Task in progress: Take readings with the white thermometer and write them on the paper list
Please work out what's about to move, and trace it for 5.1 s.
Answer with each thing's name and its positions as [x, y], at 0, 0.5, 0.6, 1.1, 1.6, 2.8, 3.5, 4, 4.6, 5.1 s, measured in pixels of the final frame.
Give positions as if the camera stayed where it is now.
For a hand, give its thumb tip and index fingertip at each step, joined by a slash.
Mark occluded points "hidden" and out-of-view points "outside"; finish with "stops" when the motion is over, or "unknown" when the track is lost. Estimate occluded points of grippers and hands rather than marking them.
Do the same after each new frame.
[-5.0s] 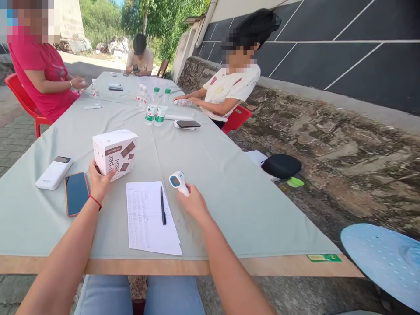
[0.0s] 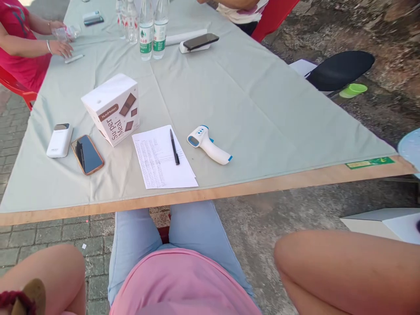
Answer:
black pen: [175, 147] [175, 147] [175, 147] [169, 141] [185, 149] [195, 149] [193, 149] [192, 147] [190, 146] [189, 144]

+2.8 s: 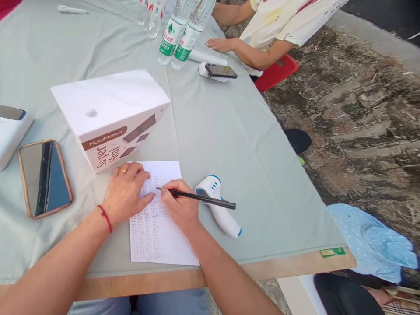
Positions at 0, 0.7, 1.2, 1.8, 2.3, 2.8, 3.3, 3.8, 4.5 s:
white infrared thermometer: [219, 207] [219, 207] [219, 207] [219, 207] [219, 207] [219, 207] [219, 207] [204, 191] [169, 174]
white and brown Super Meal box: [112, 119] [112, 119] [112, 119] [112, 119] [112, 119] [112, 119] [112, 119] [104, 126] [136, 148]
black pen: [197, 197] [196, 197] [196, 197] [197, 197] [198, 196] [202, 199] [164, 198] stops
left hand: [149, 191]/[147, 179] [149, 190]/[147, 179] [149, 191]/[147, 178] [149, 191]/[146, 178] [149, 191]/[146, 178] [148, 191]/[146, 178] [115, 165]/[74, 144] [102, 152]/[81, 134] [127, 166]/[111, 146]
right hand: [165, 189]/[164, 194] [165, 190]/[164, 194] [165, 191]/[164, 194] [166, 190]/[166, 193] [166, 190]/[166, 194] [170, 188]/[169, 192] [193, 183]/[183, 168] [190, 192]/[193, 186] [152, 184]/[152, 194]

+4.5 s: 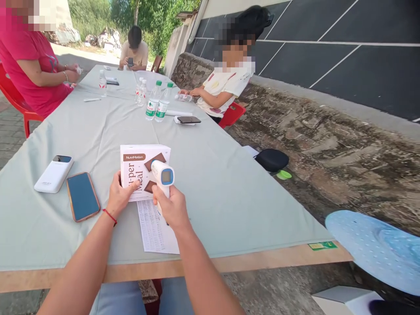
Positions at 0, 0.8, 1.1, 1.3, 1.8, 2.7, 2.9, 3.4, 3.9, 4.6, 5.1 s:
white infrared thermometer: [163, 179] [163, 179] [163, 180] [170, 186] [199, 212] [196, 205] stops
white and brown Super Meal box: [144, 171] [145, 172] [145, 171] [138, 165] [118, 154] [124, 157] stops
black pen: [167, 204] [167, 204] [167, 204] [167, 204] [167, 204] [167, 204] [170, 205] [186, 207] [189, 202] [184, 203] [183, 202]
left hand: [139, 181]/[127, 172] [140, 182]/[128, 172] [140, 182]/[127, 172] [135, 180]/[119, 169] [122, 174]/[95, 161] [147, 197]/[147, 190] [150, 205]/[150, 195] [154, 209]/[151, 196] [154, 209]/[152, 197] [154, 208]/[157, 203] [154, 208]/[157, 203]
right hand: [155, 185]/[156, 196] [153, 185]/[151, 190] [153, 186]/[152, 190] [160, 192]/[160, 198] [190, 221]/[189, 228] [175, 199]/[175, 195] [168, 201]/[163, 192] [178, 196]/[173, 196] [168, 202]/[168, 203] [166, 202]/[166, 204] [165, 202]/[165, 205]

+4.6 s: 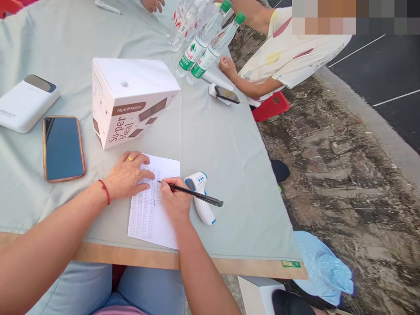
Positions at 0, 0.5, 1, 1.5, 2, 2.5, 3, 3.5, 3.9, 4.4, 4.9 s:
white infrared thermometer: [201, 199] [201, 199] [201, 199] [201, 199] [201, 199] [201, 199] [201, 199] [201, 199] [201, 199] [201, 199] [195, 188]
black pen: [191, 192] [190, 192] [190, 193] [190, 193] [191, 193] [191, 193] [190, 193] [193, 194] [193, 193] [172, 199] [166, 193]
left hand: [147, 185]/[151, 180] [147, 184]/[151, 180] [148, 184]/[151, 180] [148, 185]/[151, 180] [147, 185]/[151, 180] [147, 184]/[151, 180] [147, 185]/[151, 179] [147, 184]/[151, 179] [147, 185]/[150, 180] [130, 138]/[103, 105] [122, 136]/[97, 109]
right hand: [164, 183]/[162, 184] [163, 183]/[161, 185] [164, 184]/[162, 186] [164, 184]/[162, 186] [165, 184]/[163, 186] [165, 183]/[163, 185] [166, 184]/[163, 186] [167, 184]/[165, 186] [167, 183]/[166, 186] [176, 181]/[164, 173] [188, 194]/[195, 189]

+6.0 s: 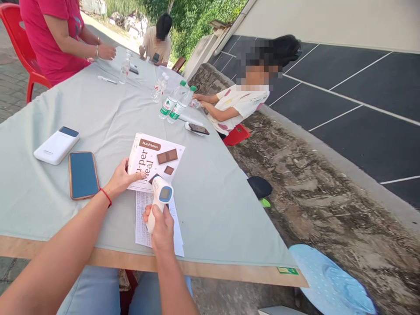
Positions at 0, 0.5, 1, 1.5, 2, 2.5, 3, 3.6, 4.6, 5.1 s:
white infrared thermometer: [159, 199] [160, 198] [160, 199] [169, 201] [225, 210] [195, 202] [197, 210] stops
white and brown Super Meal box: [155, 163] [155, 162] [155, 163] [154, 160] [130, 140] [137, 142] stops
black pen: [167, 210] [167, 210] [167, 210] [167, 210] [167, 210] [167, 210] [170, 211] [187, 212] [184, 205] [182, 205]
left hand: [147, 173]/[135, 160] [146, 174]/[136, 161] [146, 174]/[136, 161] [144, 170]/[132, 156] [129, 162]/[110, 144] [133, 166]/[121, 145] [146, 182]/[149, 184] [149, 201]/[151, 194] [150, 205]/[153, 199] [150, 205]/[153, 199]
right hand: [153, 204]/[149, 213] [155, 202]/[151, 200] [155, 203]/[151, 201] [162, 207]/[158, 213] [211, 216]/[206, 222] [192, 212]/[197, 207] [169, 199]/[167, 193] [175, 196]/[169, 192] [164, 198]/[163, 202] [163, 198]/[161, 202]

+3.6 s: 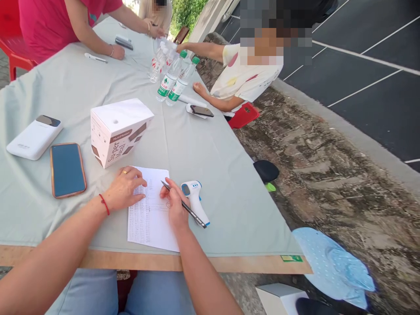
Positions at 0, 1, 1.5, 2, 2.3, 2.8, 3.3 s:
black pen: [184, 205] [181, 197] stops
right hand: [170, 189]/[164, 184] [159, 191]/[158, 195] stops

